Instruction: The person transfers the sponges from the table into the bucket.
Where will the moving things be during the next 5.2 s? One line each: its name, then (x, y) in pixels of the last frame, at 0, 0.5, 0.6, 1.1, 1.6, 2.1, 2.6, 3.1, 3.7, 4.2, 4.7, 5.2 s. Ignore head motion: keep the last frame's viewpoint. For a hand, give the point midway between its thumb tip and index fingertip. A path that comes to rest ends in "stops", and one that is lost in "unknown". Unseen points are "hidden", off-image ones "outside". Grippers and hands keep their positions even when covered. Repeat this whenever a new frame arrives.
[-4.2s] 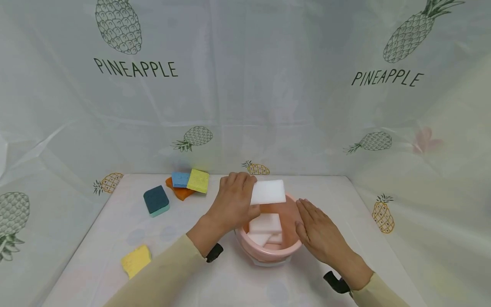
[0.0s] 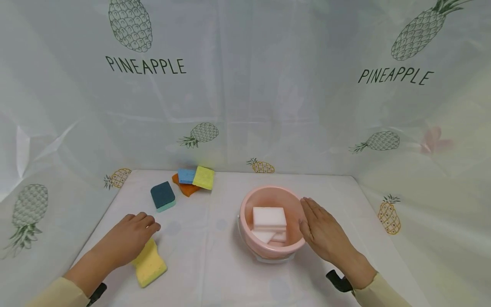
yellow wavy sponge: (149, 263) (149, 263) (150, 263) (151, 254) (160, 237) (175, 231) (189, 224) (207, 202) (244, 191) (272, 197) (277, 204) (277, 207)
left hand: (149, 239) (141, 253) (143, 253) (143, 252) (147, 241) (160, 235) (175, 227) (192, 211) (231, 197) (260, 202) (267, 207) (268, 209)

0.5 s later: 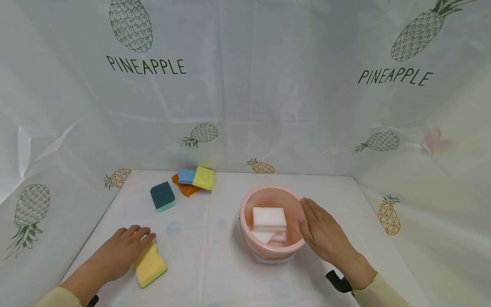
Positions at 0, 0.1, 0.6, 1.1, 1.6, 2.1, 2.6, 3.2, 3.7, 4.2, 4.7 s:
yellow wavy sponge: (150, 263) (150, 262) (151, 254) (160, 237) (175, 231) (188, 224) (207, 202) (243, 192) (272, 197) (277, 204) (277, 207)
left hand: (141, 253) (142, 253) (142, 252) (147, 241) (160, 235) (174, 227) (191, 211) (231, 197) (260, 202) (266, 208) (268, 209)

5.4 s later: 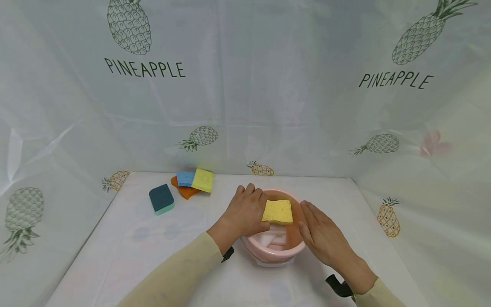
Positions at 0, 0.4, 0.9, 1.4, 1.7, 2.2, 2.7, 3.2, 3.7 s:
left hand: (267, 213) (268, 214) (267, 214) (259, 204) (236, 196) (176, 192) (169, 198) (163, 202) (150, 207)

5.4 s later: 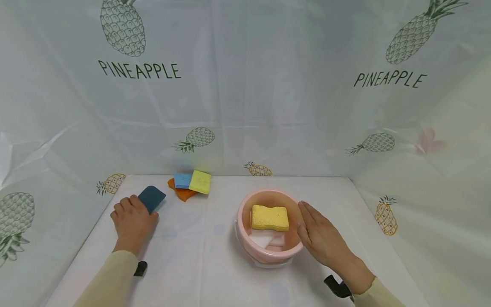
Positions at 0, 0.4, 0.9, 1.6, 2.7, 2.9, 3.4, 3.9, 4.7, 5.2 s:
teal and mint scouring sponge: (150, 200) (158, 193) (204, 184) (262, 209) (273, 240) stops
left hand: (140, 211) (150, 202) (194, 190) (255, 213) (271, 235) (271, 235) (269, 229) (260, 219) (199, 190) (179, 193)

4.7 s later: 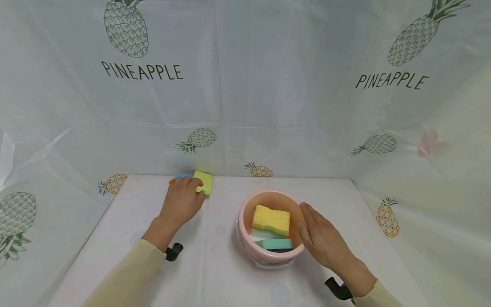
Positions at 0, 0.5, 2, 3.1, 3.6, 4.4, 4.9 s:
orange wavy sponge: (172, 182) (172, 182) (184, 192) (159, 203) (161, 200) (150, 192) (149, 184)
lime-yellow flat sponge: (203, 182) (203, 182) (203, 182) (180, 202) stops
blue flat sponge: (182, 177) (182, 177) (182, 177) (166, 192) (168, 191) (165, 196) (163, 201)
left hand: (201, 191) (180, 194) (180, 200) (156, 210) (159, 208) (141, 206) (135, 197)

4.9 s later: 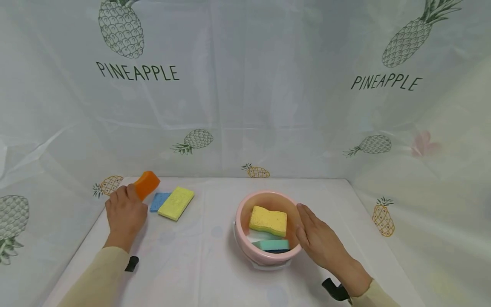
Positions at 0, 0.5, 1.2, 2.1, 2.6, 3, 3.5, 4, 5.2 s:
orange wavy sponge: (145, 186) (196, 175) (257, 206) (271, 216) (273, 214) (269, 216) stops
left hand: (131, 199) (182, 184) (249, 209) (267, 217) (267, 215) (269, 215) (221, 195) (169, 198) (170, 208)

